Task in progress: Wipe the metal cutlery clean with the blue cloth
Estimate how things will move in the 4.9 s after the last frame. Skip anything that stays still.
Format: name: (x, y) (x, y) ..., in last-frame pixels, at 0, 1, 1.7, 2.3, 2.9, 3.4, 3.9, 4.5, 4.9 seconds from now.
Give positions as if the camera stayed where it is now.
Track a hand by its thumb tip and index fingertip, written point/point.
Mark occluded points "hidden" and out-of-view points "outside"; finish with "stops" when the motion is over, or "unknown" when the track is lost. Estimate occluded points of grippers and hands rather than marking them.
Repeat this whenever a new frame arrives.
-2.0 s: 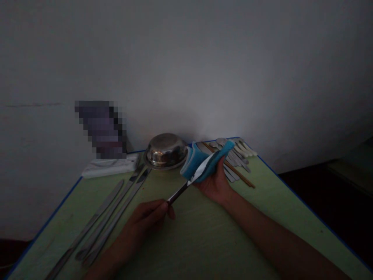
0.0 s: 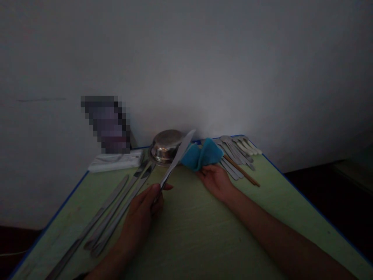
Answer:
blue cloth: (202, 155) hidden (208, 158) (208, 159) (209, 162) (206, 161) (207, 164) (203, 165) (196, 167)
metal table knife: (173, 165) (186, 181) (191, 184) (191, 185) (193, 189) (191, 187) (192, 191) (190, 191) (188, 190)
left hand: (159, 183)/(169, 188) (174, 196)/(180, 202) (176, 202)/(182, 210) (173, 205)/(180, 214) (175, 215)/(179, 216) (174, 209)/(177, 216) (178, 214)/(181, 209) (175, 214)/(179, 212) (177, 211)/(179, 210)

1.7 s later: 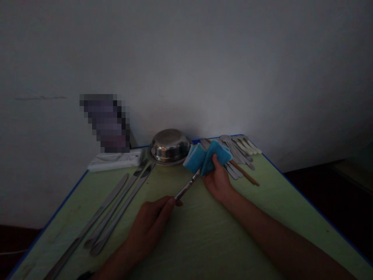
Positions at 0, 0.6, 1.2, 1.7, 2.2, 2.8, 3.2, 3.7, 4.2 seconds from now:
blue cloth: (207, 157) (207, 158) (209, 161) (206, 160) (207, 163) (203, 164) (196, 166) (202, 166) (199, 166)
metal table knife: (191, 183) (191, 184) (192, 188) (191, 186) (192, 190) (189, 190) stops
left hand: (176, 201)/(182, 209) (173, 204)/(179, 213) (174, 214)/(179, 215) (174, 208)/(177, 215) (178, 213)/(181, 208) (175, 213)/(179, 211) (177, 210)/(179, 209) stops
right hand: (213, 154)/(210, 153) (215, 154)/(211, 152) (216, 155)/(213, 150) (210, 155)/(208, 154) (216, 154)/(210, 152) (208, 155)/(204, 156) (198, 164)/(196, 162) (215, 153)/(204, 154) (204, 157)/(200, 158)

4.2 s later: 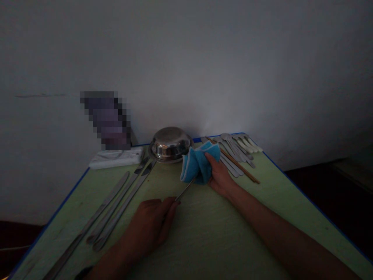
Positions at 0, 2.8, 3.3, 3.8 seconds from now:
metal table knife: (189, 186) (196, 181) (189, 185) (187, 195)
left hand: (177, 206)/(180, 206) (177, 199)/(174, 219) (178, 200)/(180, 213) (181, 206)/(180, 229)

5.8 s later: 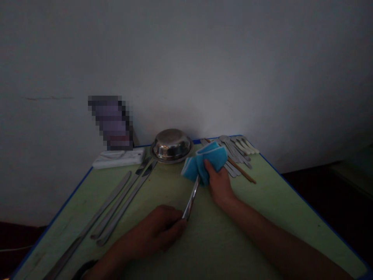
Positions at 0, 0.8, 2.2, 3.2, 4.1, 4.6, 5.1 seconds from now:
blue cloth: (203, 162) (195, 166) (181, 192) stops
metal table knife: (194, 191) (178, 188) (218, 165) (223, 162) (217, 162) stops
left hand: (187, 222)/(172, 239) (170, 199)/(174, 216) (221, 165)/(213, 154) (230, 162)/(222, 147) (138, 174)/(135, 170) (120, 193)/(118, 189) (114, 193)/(115, 198)
right hand: (207, 160)/(207, 170) (197, 165)/(192, 167) (218, 154)/(214, 154) (233, 161)/(226, 156) (176, 200)/(171, 183) (176, 197)/(169, 182) (178, 197)/(171, 183)

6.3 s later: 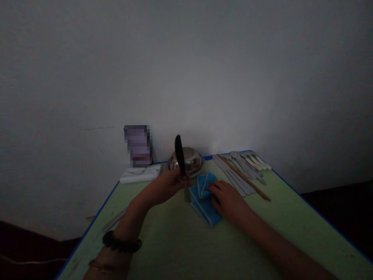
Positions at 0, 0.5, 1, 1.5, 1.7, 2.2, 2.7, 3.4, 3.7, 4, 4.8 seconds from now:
blue cloth: (205, 199) (229, 176) (203, 179) (212, 175) (219, 168) (215, 179) (225, 174) (213, 184) (208, 191) (232, 172) (218, 180)
metal table knife: (184, 173) (201, 196) (203, 205) (211, 204) (212, 202) (212, 203) (223, 200) (221, 206) (219, 195) (230, 197) (220, 194)
left hand: (189, 181)/(191, 180) (203, 192)/(207, 202) (209, 200)/(213, 205) (213, 207)/(216, 212) (213, 208)/(216, 211) (213, 206)/(214, 213) (219, 222)/(224, 207) (221, 231)/(229, 225) (217, 226)/(224, 230) (218, 239)/(213, 245) (212, 217)/(198, 232)
right hand: (213, 197)/(206, 193) (248, 166)/(243, 164) (225, 176)/(214, 182) (225, 172)/(219, 173) (227, 171)/(227, 167) (226, 172)/(224, 170) (236, 166)/(233, 165) (231, 176)/(223, 179) (224, 181)/(219, 186) (244, 166)/(239, 166) (236, 174)/(225, 178)

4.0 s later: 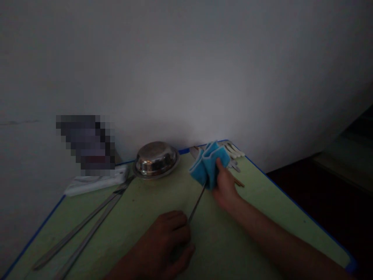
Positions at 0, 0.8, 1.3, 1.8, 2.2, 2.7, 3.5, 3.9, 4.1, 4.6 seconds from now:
blue cloth: (209, 163) (196, 173) (196, 172) (228, 158) (215, 171) (226, 164) (222, 180) (208, 199) (208, 199) (231, 169)
metal table knife: (202, 194) (190, 194) (191, 195) (207, 185) (199, 196) (208, 191) (204, 204) (204, 196) (205, 195) (211, 195)
left hand: (190, 245)/(184, 253) (182, 221)/(165, 243) (184, 226)/(167, 245) (184, 211)/(188, 201) (189, 217)/(193, 209) (193, 221)/(186, 231) (192, 225)/(186, 250) (197, 229)/(189, 249) (197, 225)/(197, 248) (198, 226)/(183, 243)
right hand: (217, 158)/(212, 158) (208, 167)/(198, 173) (206, 167)/(201, 167) (230, 152)/(229, 159) (220, 160)/(213, 172) (228, 153)/(229, 161) (222, 160)/(223, 178) (210, 172)/(207, 197) (210, 171)/(208, 195) (229, 158)/(231, 171)

